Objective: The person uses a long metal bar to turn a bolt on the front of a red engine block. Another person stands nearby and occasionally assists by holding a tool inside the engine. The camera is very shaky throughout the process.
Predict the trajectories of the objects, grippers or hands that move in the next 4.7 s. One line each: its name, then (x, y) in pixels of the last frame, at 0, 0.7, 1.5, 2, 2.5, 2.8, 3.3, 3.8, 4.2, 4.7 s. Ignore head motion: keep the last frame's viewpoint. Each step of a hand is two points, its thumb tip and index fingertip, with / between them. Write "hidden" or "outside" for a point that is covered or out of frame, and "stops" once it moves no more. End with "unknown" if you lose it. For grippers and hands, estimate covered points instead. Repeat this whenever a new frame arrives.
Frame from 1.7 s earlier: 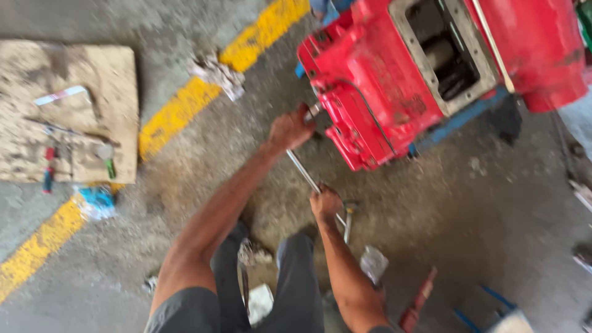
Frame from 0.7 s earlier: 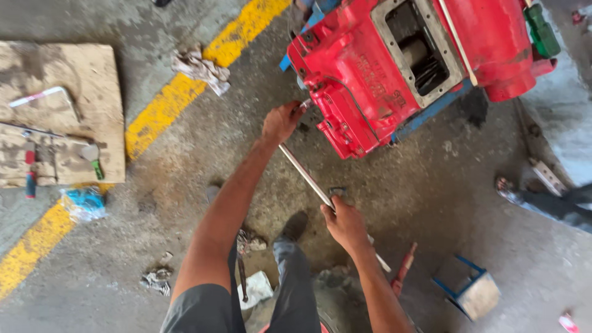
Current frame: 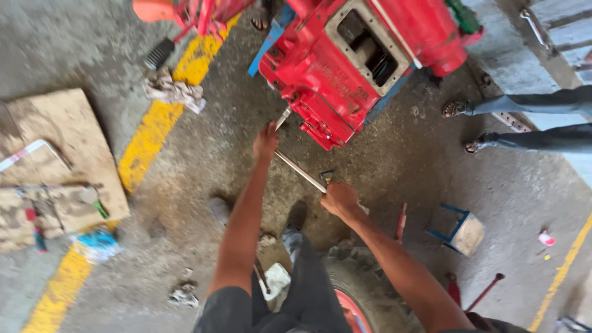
long metal bar with socket wrench end: (307, 176) (313, 178) (308, 178) (309, 181) (313, 199) (313, 195) (312, 183) (306, 178) (302, 171) (302, 176)
left hand: (279, 112)/(278, 117) (285, 127)/(284, 128) (289, 128)/(288, 129) (294, 115)/(289, 100) (290, 134)/(289, 122) (288, 127)/(285, 114) (294, 118)/(288, 119) (290, 123)/(281, 117) (287, 120)/(278, 108) (292, 113)/(285, 105)
right hand: (323, 194)/(331, 194) (324, 195)/(330, 190) (318, 203)/(320, 197) (316, 197)/(324, 192) (328, 218)/(338, 220) (331, 216)/(339, 217) (328, 203)/(336, 204) (322, 188)/(323, 184) (315, 179)/(317, 176) (309, 190)/(319, 191)

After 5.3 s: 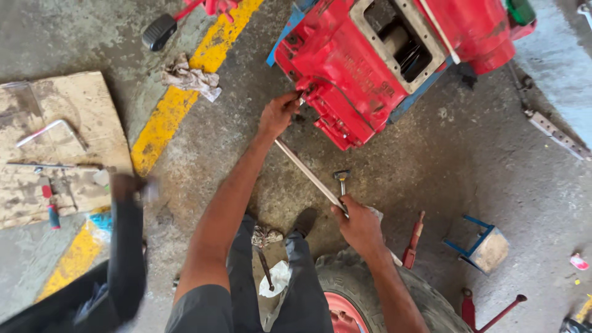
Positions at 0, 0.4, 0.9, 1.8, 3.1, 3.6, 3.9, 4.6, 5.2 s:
long metal bar with socket wrench end: (316, 182) (320, 179) (320, 177) (327, 201) (336, 194) (341, 201) (364, 230) (373, 232) (379, 237)
left hand: (299, 96)/(303, 89) (307, 99)/(310, 88) (310, 100)/(314, 83) (317, 136)/(311, 134) (329, 130)/(318, 122) (328, 126)/(319, 120) (343, 147)/(336, 148) (362, 140)/(354, 165) (371, 146)/(359, 170)
right hand: (334, 208)/(342, 205) (340, 200)/(348, 202) (336, 199)/(343, 197) (335, 219)/(342, 221) (355, 209)/(357, 205) (350, 220)/(360, 222) (380, 255)/(389, 254) (393, 258)/(397, 260) (402, 263)/(404, 263)

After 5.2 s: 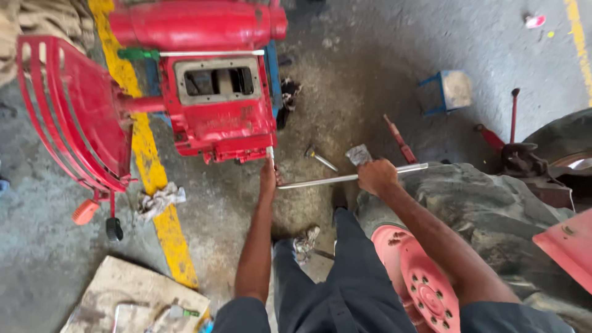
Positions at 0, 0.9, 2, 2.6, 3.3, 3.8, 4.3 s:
left hand: (266, 143)/(278, 159) (272, 145)/(276, 160) (273, 156)/(280, 164) (276, 160)/(278, 166) (272, 153)/(274, 161) (268, 172)/(272, 172) (266, 160)/(270, 159)
right hand: (363, 177)/(366, 175) (360, 182)/(363, 179) (357, 182)/(359, 176) (355, 178)/(357, 175) (341, 171)/(343, 168) (346, 193)/(352, 187) (341, 181)/(343, 178)

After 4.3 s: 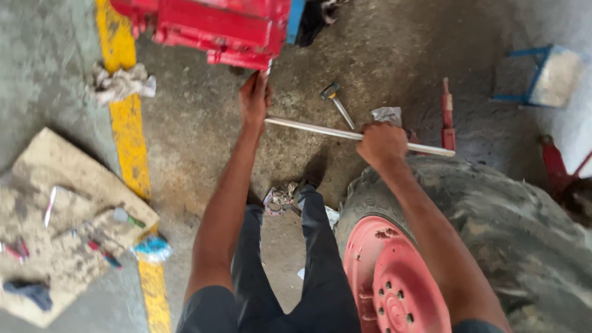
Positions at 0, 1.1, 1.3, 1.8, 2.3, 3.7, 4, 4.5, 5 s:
long metal bar with socket wrench end: (333, 132) (324, 126) (323, 126) (321, 123) (309, 141) (305, 122) (304, 121) (300, 121) (296, 123)
left hand: (264, 65)/(272, 68) (274, 77)/(268, 78) (274, 73)/(266, 77) (276, 69)/(267, 63) (249, 72)/(243, 52) (225, 48)/(240, 69) (221, 46)/(235, 68) (210, 42)/(236, 71) (219, 50)/(227, 50)
right hand: (362, 141)/(366, 137) (350, 129)/(354, 125) (346, 125)/(354, 125) (342, 124)/(351, 126) (328, 149)/(340, 146) (348, 138)/(354, 130) (346, 137)/(349, 130) (342, 138)/(348, 131) (318, 140)/(327, 130)

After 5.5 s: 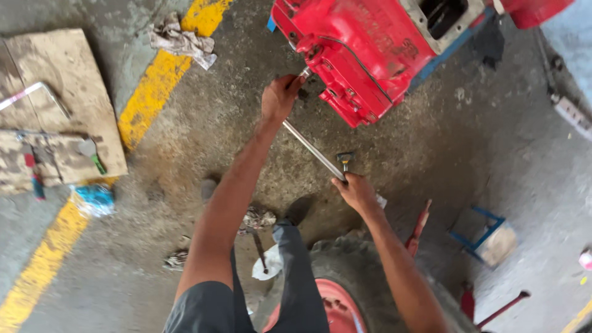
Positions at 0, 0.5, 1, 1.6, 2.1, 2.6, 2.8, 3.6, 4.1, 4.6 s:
long metal bar with socket wrench end: (318, 155) (314, 146) (311, 145) (308, 141) (324, 147) (311, 138) (310, 137) (303, 134) (300, 133) (334, 160)
left hand: (304, 73)/(302, 79) (300, 60)/(295, 78) (291, 58)/(287, 75) (306, 60)/(296, 63) (301, 58)/(297, 60) (305, 60)/(301, 61) (295, 61)/(290, 57) (287, 65)/(274, 46) (296, 59)/(284, 42) (310, 67)/(304, 74)
right hand: (330, 178)/(341, 180) (322, 164)/(336, 169) (316, 158)/(331, 164) (313, 154)/(324, 157) (342, 176)/(358, 180) (319, 153)/(332, 157) (319, 150)/(327, 154) (309, 145)/(314, 144) (304, 147)/(316, 151) (355, 193)/(371, 196)

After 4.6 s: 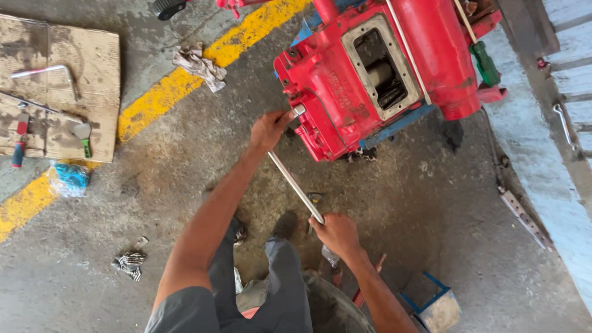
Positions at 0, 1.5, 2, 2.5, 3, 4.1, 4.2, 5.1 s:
long metal bar with socket wrench end: (298, 190) (293, 181) (301, 202) (306, 205) (301, 197) (298, 190) (297, 191) (308, 211)
left hand: (293, 112)/(289, 117) (302, 108)/(287, 111) (307, 138)/(294, 141) (299, 128)/(297, 143) (276, 137)/(283, 154) (298, 127)/(299, 130) (303, 132)/(301, 131) (312, 158)/(303, 159)
right hand: (310, 222)/(323, 229) (301, 202)/(311, 206) (307, 221)/(316, 227) (316, 225)/(322, 231) (316, 215)/(319, 217) (301, 207)/(311, 203) (303, 213)/(309, 212) (312, 215)/(317, 218)

